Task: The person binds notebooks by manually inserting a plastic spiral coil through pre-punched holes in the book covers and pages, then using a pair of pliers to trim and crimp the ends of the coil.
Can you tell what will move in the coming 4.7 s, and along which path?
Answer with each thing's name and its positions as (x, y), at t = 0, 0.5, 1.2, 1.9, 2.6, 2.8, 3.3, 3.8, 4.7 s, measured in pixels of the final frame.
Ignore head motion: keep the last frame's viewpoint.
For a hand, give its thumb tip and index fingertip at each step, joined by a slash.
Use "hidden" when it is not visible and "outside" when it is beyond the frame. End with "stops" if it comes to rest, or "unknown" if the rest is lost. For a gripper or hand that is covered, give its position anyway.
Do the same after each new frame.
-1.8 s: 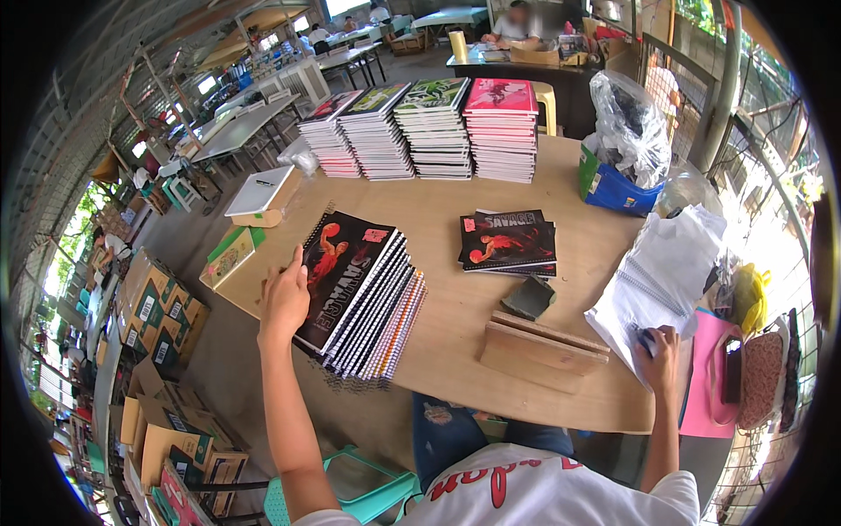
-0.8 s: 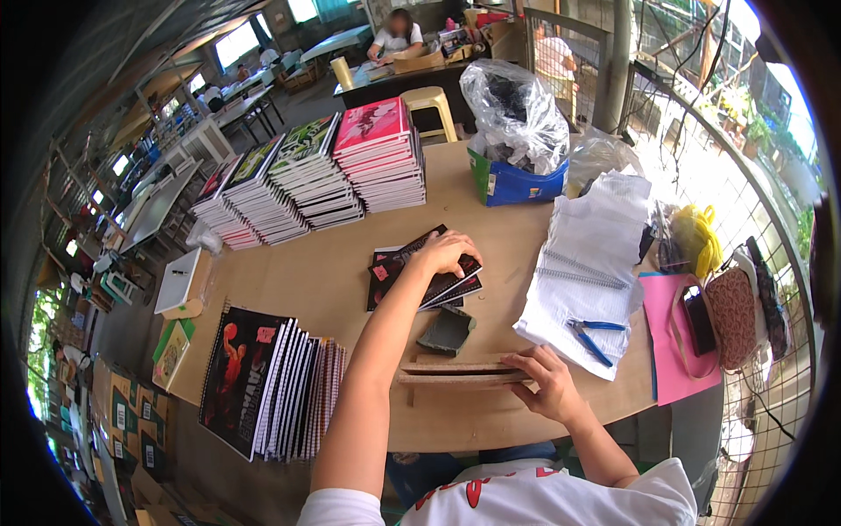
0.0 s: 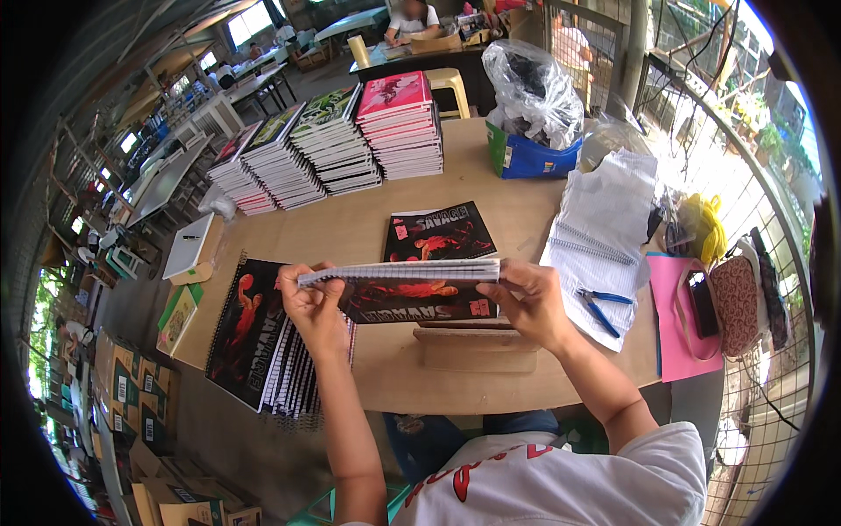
black basketball-cover notebook: (414, 292) (450, 314) (421, 298) (492, 334) (467, 322) (464, 327) (467, 336) (467, 327) (464, 327)
spiral binding coil: (590, 251) (590, 251) (590, 251) (590, 251) (600, 249) (596, 287) (587, 318) (586, 316) (579, 323)
left hand: (340, 280)/(303, 272) (390, 303)/(351, 290) (390, 319)/(361, 283) (428, 353)/(417, 312) (524, 336)/(510, 302) (527, 324)/(527, 313) (518, 345)/(530, 336) (527, 327)/(529, 323) (522, 329)/(524, 322)
right hand: (486, 289)/(483, 279) (529, 316)/(522, 307) (503, 291)/(489, 275) (549, 328)/(544, 315) (570, 246)/(566, 236) (567, 301)/(560, 289) (558, 337)/(549, 329) (550, 327)/(547, 318) (534, 337)/(533, 320)

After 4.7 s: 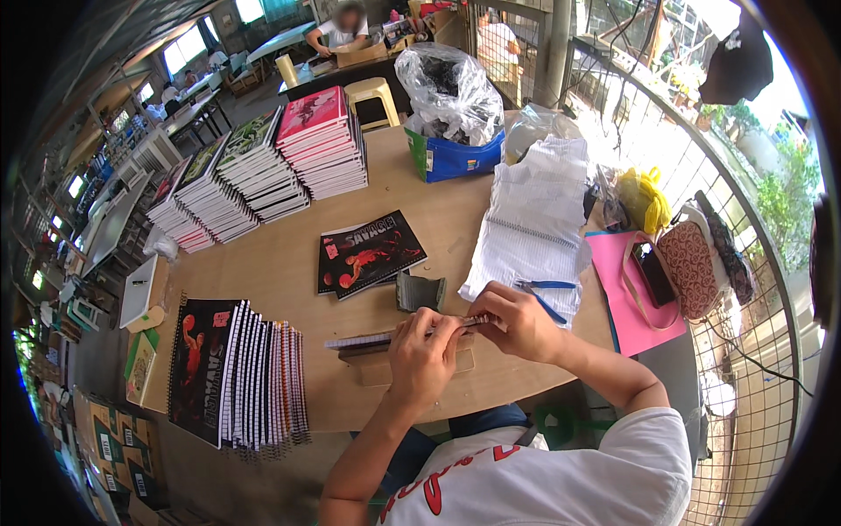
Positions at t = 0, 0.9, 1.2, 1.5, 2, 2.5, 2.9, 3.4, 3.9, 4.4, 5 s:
dark green rubber pad: (420, 292) (420, 292) (415, 289) (412, 289) (492, 286) (472, 293) (475, 302) (452, 299) (445, 291) (440, 307) (446, 300)
left hand: (459, 331)/(459, 325) (480, 318)/(468, 314) (480, 323)/(467, 318) (474, 321)/(464, 317) (445, 328)/(436, 325) (451, 330)/(434, 312) (452, 330)/(431, 302) (441, 331)/(421, 320) (425, 332)/(403, 331) (427, 332)/(404, 331) (417, 334)/(398, 333)
right hand: (473, 337)/(468, 321) (455, 296)/(453, 284) (426, 297)/(426, 281) (416, 290)/(421, 279) (509, 282)/(476, 297) (473, 289)/(467, 286) (483, 297)/(459, 307) (459, 305)/(463, 296) (454, 293)/(450, 293) (448, 307)/(453, 298) (441, 299)/(446, 303)

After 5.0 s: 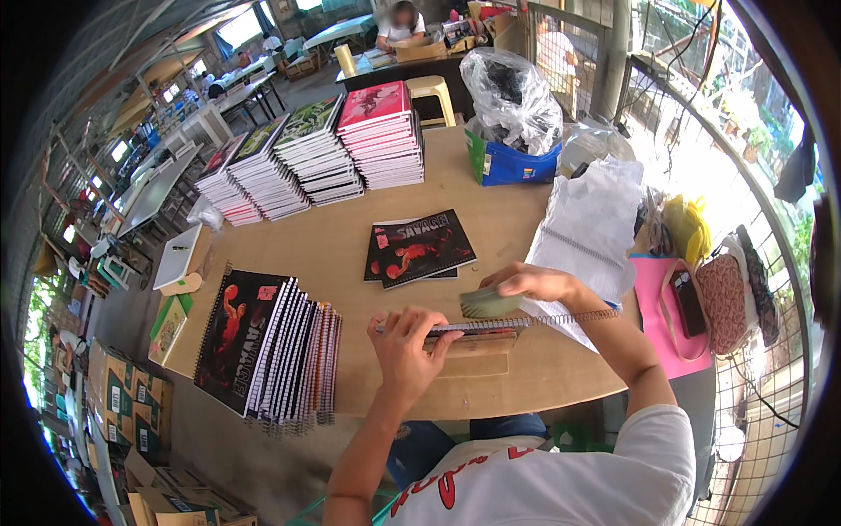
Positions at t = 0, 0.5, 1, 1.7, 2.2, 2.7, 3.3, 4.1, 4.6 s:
blue-handled pliers: (594, 310) (594, 310) (594, 310) (514, 355) (486, 352) (487, 353) (594, 356) stops
slotted wooden stand: (457, 356) (457, 356) (452, 336) (454, 342) (457, 346) (457, 346) (462, 342) (458, 343) (456, 347)
dark green rubber pad: (490, 302) (492, 299) (487, 281) (487, 281) (487, 281) (487, 281) (487, 281) (468, 277) (488, 283)
spiral binding coil: (544, 321) (544, 322) (535, 289) (527, 297) stops
left hand: (458, 331)/(440, 328) (460, 332)/(444, 328) (451, 320)/(438, 319) (457, 324)/(456, 312) (460, 324)/(459, 315) (458, 324)/(462, 312) (454, 316)/(451, 314) (434, 299)/(428, 303) (441, 327)/(424, 319)
right hand: (486, 300)/(488, 305) (496, 291)/(488, 302) (580, 288)/(585, 271) (512, 359)/(530, 331) (484, 354)/(509, 324) (483, 354)/(507, 343) (540, 311)/(544, 287) (456, 293)/(479, 276) (495, 285)/(461, 282)

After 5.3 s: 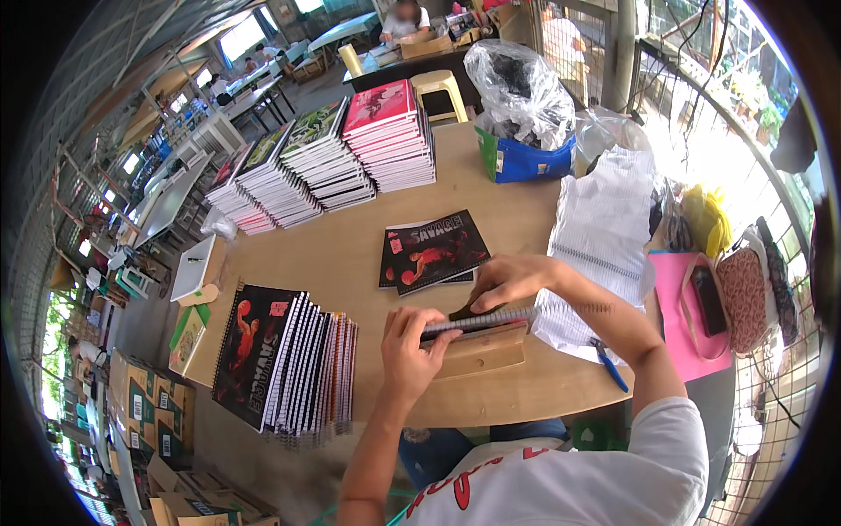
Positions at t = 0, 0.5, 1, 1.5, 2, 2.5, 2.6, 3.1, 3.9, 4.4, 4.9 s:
dark green rubber pad: (473, 306) (470, 313) (467, 306) (461, 310) (460, 311) (460, 317) (470, 316) (476, 317) (444, 318) (434, 322) (427, 315)
spiral binding coil: (528, 313) (522, 323) (522, 319) (523, 323) (517, 323) (516, 323) (514, 327) (516, 331) (500, 321) (494, 322) (486, 325)
left hand: (457, 330)/(439, 320) (435, 340)/(415, 334) (436, 337)/(417, 334) (444, 338)/(421, 333) (446, 340)/(420, 335) (446, 339)/(420, 332) (446, 340)/(419, 334) (447, 339)/(421, 333) (416, 341)/(400, 337) (417, 342)/(402, 339) (419, 347)/(386, 327)
right hand: (477, 308)/(477, 298) (467, 306)/(459, 303) (464, 308)/(462, 303) (463, 307)/(463, 304) (465, 317)/(460, 309) (463, 316)/(467, 311) (466, 314)/(458, 314) (466, 318)/(464, 311) (448, 315)/(447, 313) (440, 320)/(448, 317) (427, 316)/(435, 310)

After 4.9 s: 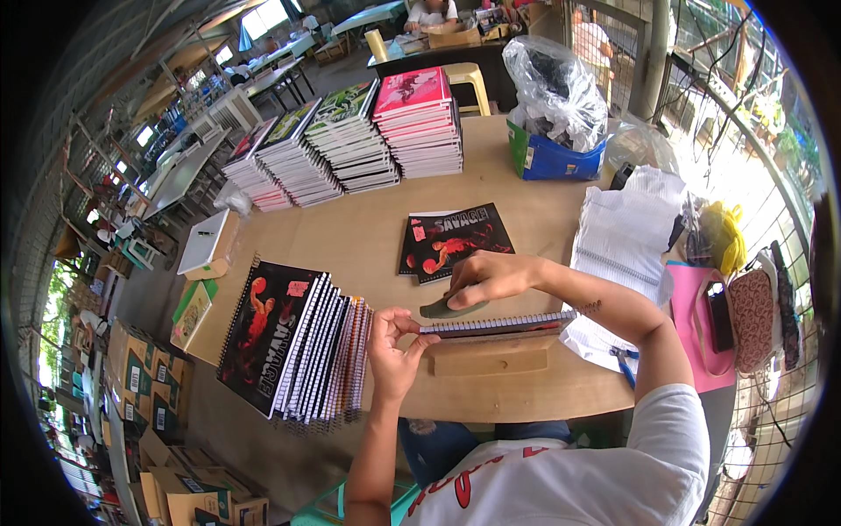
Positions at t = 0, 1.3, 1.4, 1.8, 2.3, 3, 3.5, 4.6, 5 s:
black basketball-cover notebook: (497, 326) (486, 324) (489, 323) (499, 325) (496, 330) (493, 334) (396, 336) (268, 328) (268, 328)
blue-handled pliers: (626, 364) (626, 364) (633, 363) (645, 359) (413, 291) (440, 334) (660, 298) (606, 324) (606, 326)
dark green rubber pad: (451, 306) (471, 292) stops
spiral binding coil: (510, 321) (503, 320) (504, 318) (506, 320) hidden hidden (396, 348) (299, 337) (299, 337)
left hand: (439, 338)/(408, 315) (429, 332)/(415, 325) (431, 328)/(416, 324) (445, 327)/(429, 313) (448, 325)/(421, 297) (458, 325)/(419, 293) (290, 280)/(300, 269) (467, 242)/(492, 228) (482, 259)/(513, 248)
right hand: (453, 307)/(458, 302) (619, 322)/(630, 314) (623, 363)/(640, 339) (630, 335)/(646, 305) (448, 320)/(442, 318) (482, 324)/(481, 302) (642, 291)/(652, 260) (596, 335)/(607, 310) (598, 340)/(610, 310)

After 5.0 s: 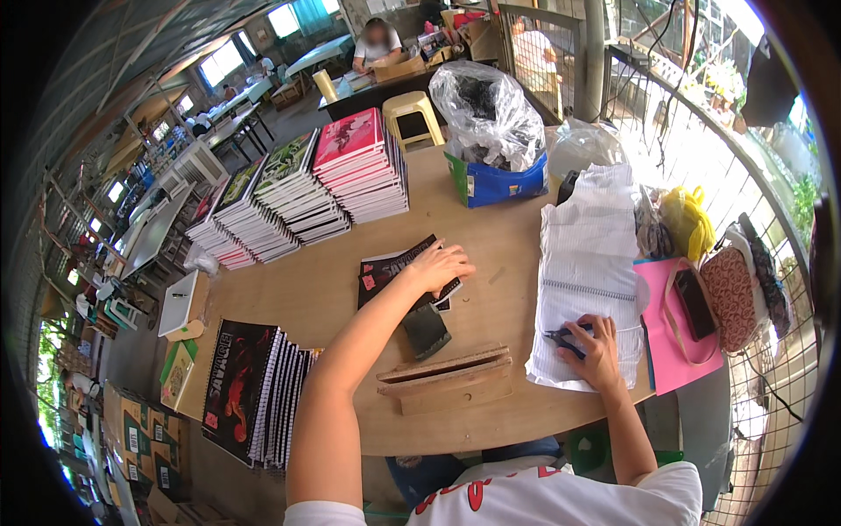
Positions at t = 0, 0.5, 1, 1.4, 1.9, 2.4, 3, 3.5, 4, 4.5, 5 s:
black basketball-cover notebook: (415, 275) (402, 297) (361, 369) (360, 377) (353, 383) (411, 369) (425, 376) (426, 374) (430, 383) (426, 383) (423, 379)
spiral binding coil: (590, 291) (590, 291) (590, 291) (590, 291) (590, 291) (590, 291) (550, 333) (531, 341) (540, 337) (548, 327) (555, 342)
left hand: (436, 293)/(465, 277) (360, 281)/(329, 273) (310, 372)/(295, 355) (310, 377)/(293, 367) (306, 386)/(287, 382) (361, 380)/(348, 366) (472, 374)/(464, 355) (480, 363)/(485, 351) (480, 380)/(490, 376) (483, 377)/(490, 368) (475, 367)/(478, 361)
right hand: (563, 353)/(571, 322) (497, 330)/(540, 252) (432, 346)/(419, 335) (430, 346)/(411, 341) (431, 351)/(402, 351) (484, 350)/(480, 338) (546, 330)/(525, 319) (513, 347)/(502, 333) (515, 377)/(506, 369) (514, 376)/(506, 367) (504, 361)/(499, 350)

